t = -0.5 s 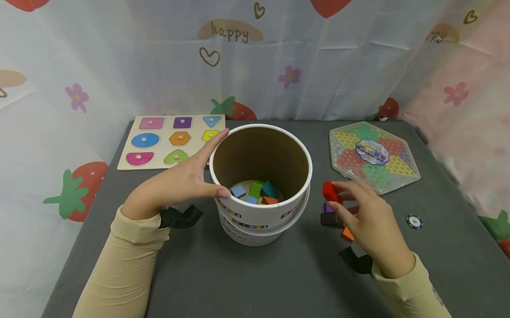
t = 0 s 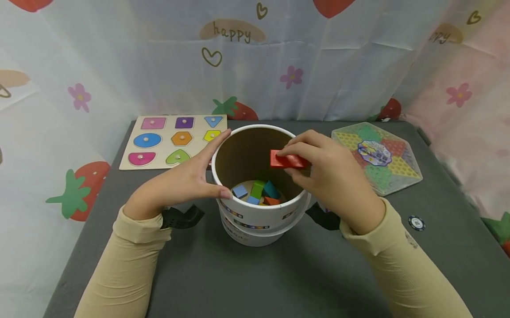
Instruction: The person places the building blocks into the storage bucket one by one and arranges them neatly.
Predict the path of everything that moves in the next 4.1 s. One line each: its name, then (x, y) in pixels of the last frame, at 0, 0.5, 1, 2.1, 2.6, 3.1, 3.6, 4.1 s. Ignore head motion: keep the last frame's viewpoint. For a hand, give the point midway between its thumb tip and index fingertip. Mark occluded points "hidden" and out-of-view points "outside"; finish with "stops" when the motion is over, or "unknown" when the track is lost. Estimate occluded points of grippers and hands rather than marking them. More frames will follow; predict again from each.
red rectangular block: (288, 160) (260, 198) stops
orange rectangular block: (353, 230) (353, 230) (353, 230) (358, 220) (331, 159) (261, 175) (242, 193) (242, 193)
right hand: (280, 165) (296, 160) (339, 191) (339, 214) (317, 168) (274, 174) (308, 159) (316, 189)

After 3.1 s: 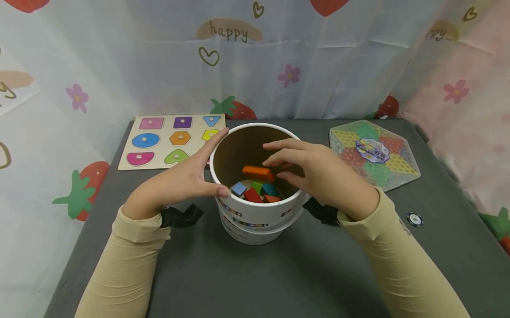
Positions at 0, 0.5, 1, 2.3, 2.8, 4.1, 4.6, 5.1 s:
orange rectangular block: (258, 173) (240, 192) stops
purple cube block: (331, 205) (331, 205) (331, 205) (320, 156) (269, 157) hidden hidden hidden
black block: (330, 218) (330, 218) (330, 218) (330, 218) (330, 218) (330, 218) (330, 221) (331, 165)
right hand: (271, 172) (306, 157) (314, 187) (307, 157) (263, 161) (315, 203) (316, 221) (317, 174)

